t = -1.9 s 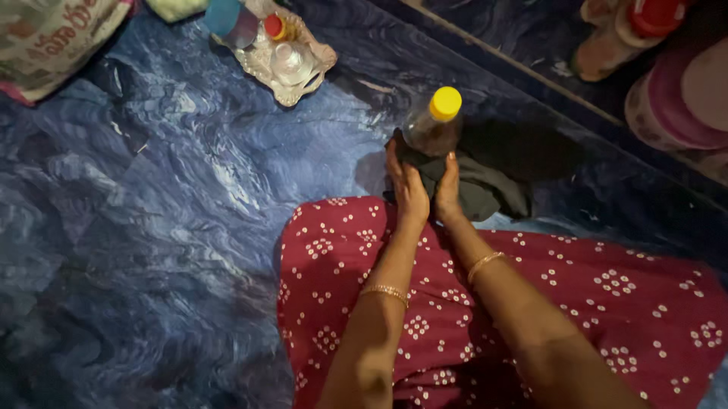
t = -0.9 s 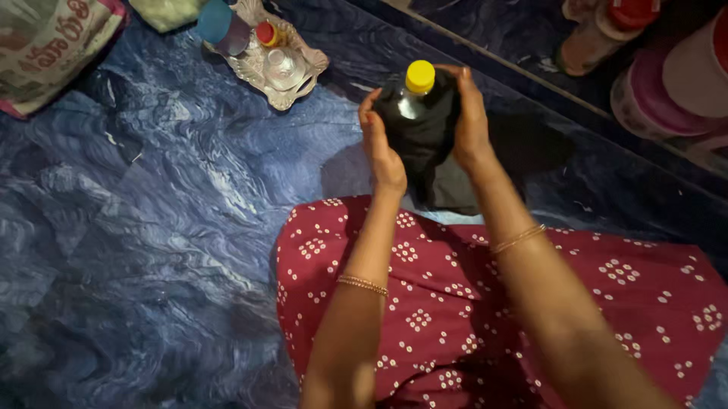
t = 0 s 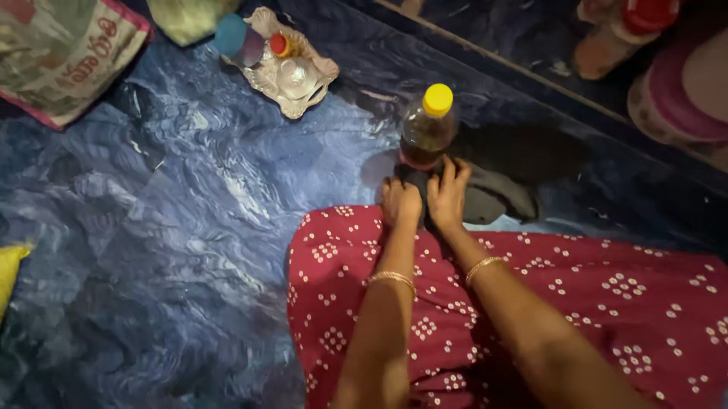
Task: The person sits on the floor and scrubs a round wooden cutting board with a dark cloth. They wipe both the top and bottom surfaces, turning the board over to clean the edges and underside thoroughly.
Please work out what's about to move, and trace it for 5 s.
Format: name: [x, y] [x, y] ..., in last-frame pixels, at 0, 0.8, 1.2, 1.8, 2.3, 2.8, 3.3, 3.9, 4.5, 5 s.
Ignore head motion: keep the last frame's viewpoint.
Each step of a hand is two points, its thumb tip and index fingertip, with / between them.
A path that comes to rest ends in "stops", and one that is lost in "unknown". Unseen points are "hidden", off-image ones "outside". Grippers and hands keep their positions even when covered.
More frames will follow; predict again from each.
plastic bottle with yellow cap: [428, 131] [418, 135] [429, 125] [447, 126] [438, 134] [438, 134] [450, 117] [434, 155] [439, 147] [440, 143]
dark cloth: [472, 191] [495, 182] [460, 153] [467, 186] [456, 173] [456, 161] [461, 153] [467, 198] stops
left hand: [405, 184]/[395, 176] [417, 116]/[420, 74] [453, 95]/[450, 94] [466, 98]/[461, 55] [411, 186]/[403, 161] [392, 152]/[392, 126] [428, 125]/[429, 89] [410, 154]/[409, 143] [405, 178]/[399, 172] [405, 171]/[400, 161]
right hand: [435, 177]/[447, 157] [564, 160]/[552, 132] [481, 87]/[459, 72] [467, 144]/[453, 139] [509, 152]/[482, 144] [517, 125]/[504, 107] [476, 105]/[462, 90] [455, 165]/[453, 156] [463, 187]/[464, 186] [423, 143]/[448, 101]

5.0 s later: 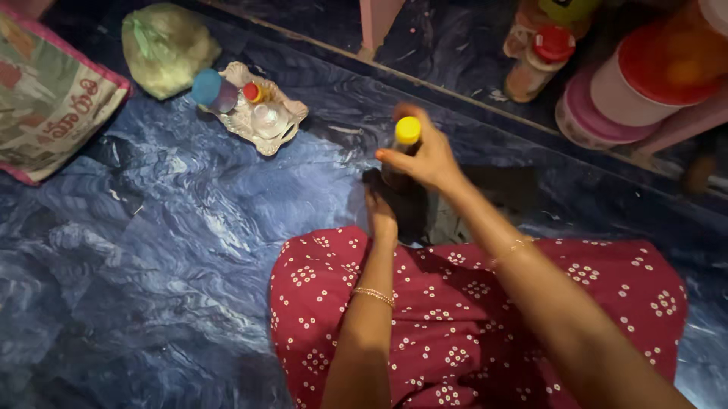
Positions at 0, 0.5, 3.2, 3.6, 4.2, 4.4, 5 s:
plastic bottle with yellow cap: [402, 156] [412, 193] [514, 34] stops
left hand: [376, 185]/[371, 177] [358, 189]/[377, 175] [421, 161]/[415, 148] [405, 167]/[396, 155] [378, 195]/[373, 183] [382, 205]/[375, 191] [388, 205]/[381, 192]
right hand: [384, 155]/[400, 117] [401, 184]/[409, 164] unknown

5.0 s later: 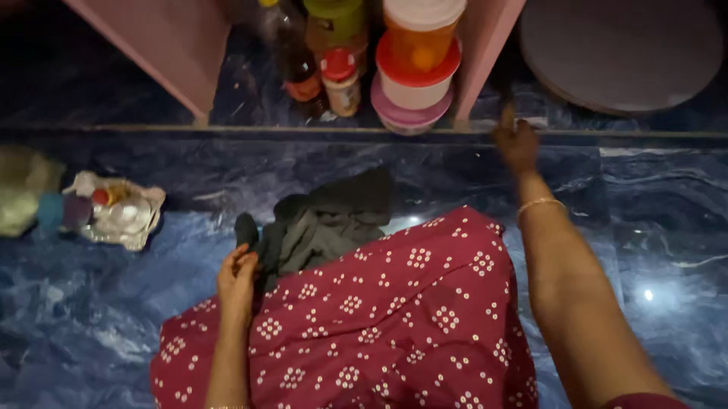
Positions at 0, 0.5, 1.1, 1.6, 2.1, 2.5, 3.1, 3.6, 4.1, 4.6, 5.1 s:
dark cloth: [318, 224] [318, 224] [318, 224] [318, 224] [318, 224] [335, 226] [347, 191] [338, 214] [357, 206] [350, 213] [346, 212]
curved sickle with wooden handle: [507, 100] [492, 115] [488, 142] [316, 241] [216, 232] [189, 248] [247, 240] [262, 263] [263, 234] [258, 231] [249, 236]
left hand: [252, 257]/[246, 247] [258, 254]/[253, 242] [264, 256]/[258, 244] [257, 255]/[262, 243] [252, 260]/[254, 243] [241, 262]/[244, 250] [279, 266]/[277, 245] [289, 271]/[293, 256] [286, 278]/[288, 255] [283, 271]/[276, 250] [274, 271]/[267, 246]
right hand: [495, 128]/[515, 126] [482, 155]/[489, 167] [491, 156]/[487, 166] [328, 267]/[323, 265] [254, 293]/[261, 272] [308, 259]/[300, 224] [361, 178]/[358, 167] [275, 246]/[268, 221] [301, 200]/[316, 182] [307, 204]/[320, 193] [291, 224]/[296, 205]

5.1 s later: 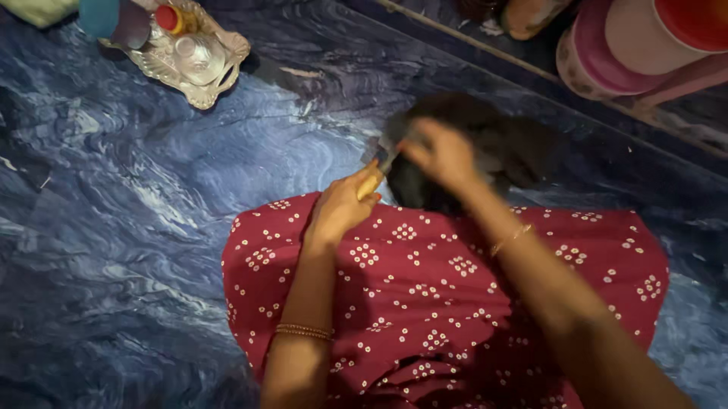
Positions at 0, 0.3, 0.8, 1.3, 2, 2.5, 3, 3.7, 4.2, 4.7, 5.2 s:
dark cloth: [461, 150] [454, 151] [471, 138] [468, 148] [474, 151] [498, 153] [489, 152] [492, 154] [492, 156] [494, 160] [452, 150]
curved sickle with wooden handle: [389, 153] [386, 157] [399, 136] [392, 141] [400, 141] [400, 133] [399, 137] [401, 133] [403, 137] [404, 150] [370, 175]
left hand: [378, 197]/[375, 164] [378, 196]/[376, 158] [374, 194]/[375, 157] [376, 195]/[372, 161] [373, 198]/[372, 164] [376, 197]/[374, 160] [374, 198]/[373, 161] [375, 197]/[374, 160] [378, 200]/[374, 164] [379, 193]/[375, 178] [362, 185]/[357, 174]
right hand: [408, 146]/[419, 123] [402, 143]/[413, 119] [479, 98]/[507, 92] [422, 128]/[437, 118] [481, 105]/[504, 100] [465, 102]/[487, 97] [479, 101]/[505, 106] [476, 100]/[505, 106] [477, 108]/[501, 110] [477, 115]/[500, 94] [400, 181]/[395, 157]

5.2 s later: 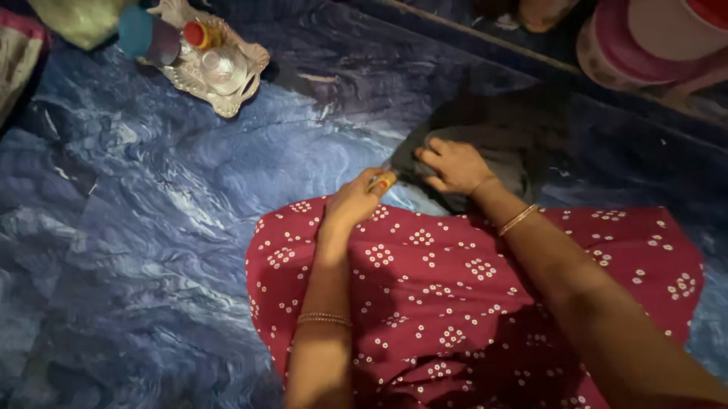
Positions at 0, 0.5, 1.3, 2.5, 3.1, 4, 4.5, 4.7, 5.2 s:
dark cloth: [478, 148] [492, 133] [499, 129] [575, 57] [567, 81] [575, 53] [587, 64] [484, 120] [439, 152]
curved sickle with wooden handle: [394, 173] [421, 151] [453, 134] [513, 121] [508, 126] [522, 134] [488, 125] [447, 120] [405, 71]
left hand: [385, 183]/[380, 172] [385, 177]/[388, 172] [401, 207]/[402, 170] [413, 208]/[413, 172] [410, 208]/[414, 175] [409, 209]/[416, 176] [415, 201]/[414, 166] [414, 191]/[402, 151] [403, 176]/[372, 132]
right hand: [424, 178]/[419, 154] [456, 92]/[473, 74] [495, 56]/[526, 29] outside outside outside outside [484, 60]/[511, 11] [397, 175]/[397, 148]

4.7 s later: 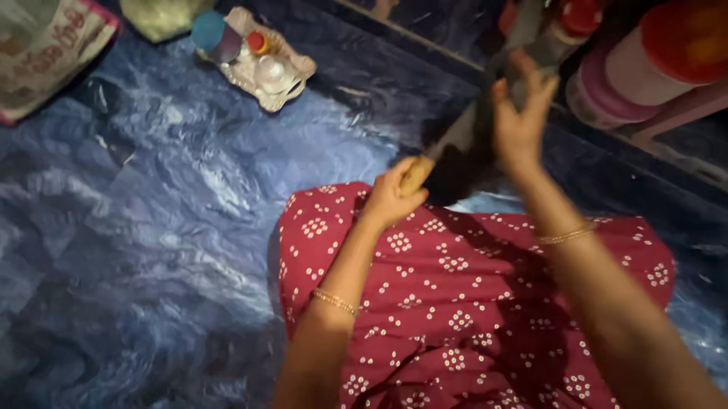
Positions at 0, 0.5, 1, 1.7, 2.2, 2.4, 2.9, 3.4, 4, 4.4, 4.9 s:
dark cloth: [491, 131] [452, 154] [451, 157] [446, 158] [448, 162] [446, 164] [454, 161] [447, 163] [449, 162] [460, 165] [473, 155]
curved sickle with wooden handle: [457, 134] [429, 91] [451, 99] [358, 120] [360, 119] [359, 117] [335, 153] [323, 152] [316, 154] [326, 169] [360, 151]
left hand: [424, 191]/[416, 157] [417, 177]/[395, 137] [415, 169]/[403, 135] [382, 139]/[384, 135] [387, 146]/[388, 144] [392, 144]/[393, 146] [330, 145]/[353, 148] [323, 153]/[345, 156] [316, 154]/[337, 155] [318, 166]/[339, 163] [335, 144]/[369, 134]
right hand: [495, 84]/[518, 52] [416, 171]/[418, 148] [427, 145]/[441, 121] [414, 195]/[420, 163] [406, 199]/[415, 154] [420, 206]/[431, 161] [409, 198]/[404, 160] [430, 207]/[429, 173] [424, 189]/[450, 170] [476, 149]/[501, 143] [447, 213]/[438, 207]

